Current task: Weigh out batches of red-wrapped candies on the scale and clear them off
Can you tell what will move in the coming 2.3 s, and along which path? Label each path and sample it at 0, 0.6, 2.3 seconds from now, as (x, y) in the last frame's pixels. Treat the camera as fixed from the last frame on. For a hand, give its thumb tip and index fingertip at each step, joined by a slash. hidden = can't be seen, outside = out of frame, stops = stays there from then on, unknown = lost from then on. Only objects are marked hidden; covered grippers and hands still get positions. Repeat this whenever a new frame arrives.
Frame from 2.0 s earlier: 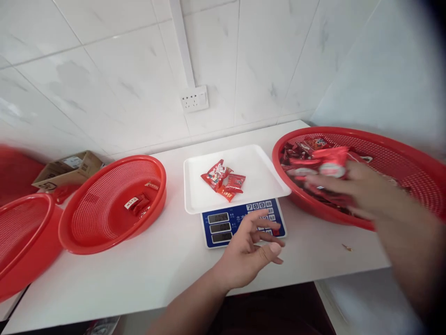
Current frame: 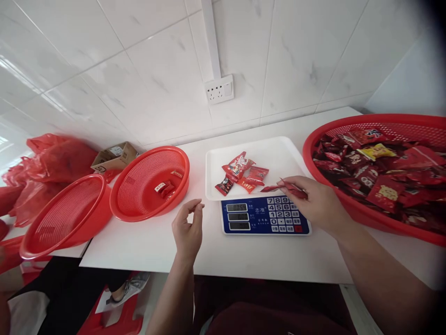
left hand: (199, 206)/(200, 202) (201, 216)/(203, 212) (257, 207)/(253, 189)
right hand: (284, 188)/(279, 185) (287, 189)/(282, 187) (308, 214)/(298, 200)

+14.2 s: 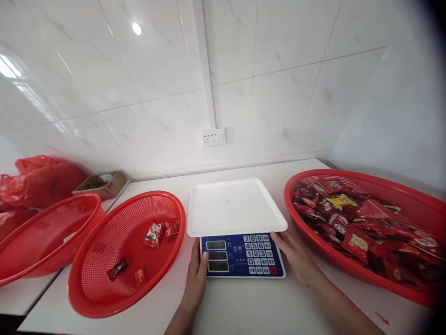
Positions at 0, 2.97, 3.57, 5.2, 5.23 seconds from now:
blue digital scale with white tray: (238, 230) (238, 216) stops
yellow wrapped candy: (342, 200) (309, 187) (220, 193) stops
left hand: (204, 249)/(200, 235) (200, 227)/(207, 222) (201, 228)/(207, 223) stops
right hand: (271, 230)/(264, 221) (304, 187)/(307, 191) (312, 216)/(298, 201) unknown

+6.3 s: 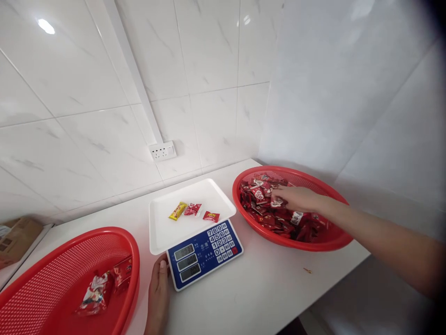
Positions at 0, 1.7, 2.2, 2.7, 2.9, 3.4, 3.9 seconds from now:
small orange-red candy: hidden hidden hidden hidden hidden (199, 208) (184, 231)
square red candy packet: hidden hidden hidden hidden (248, 183) (203, 216) (202, 215)

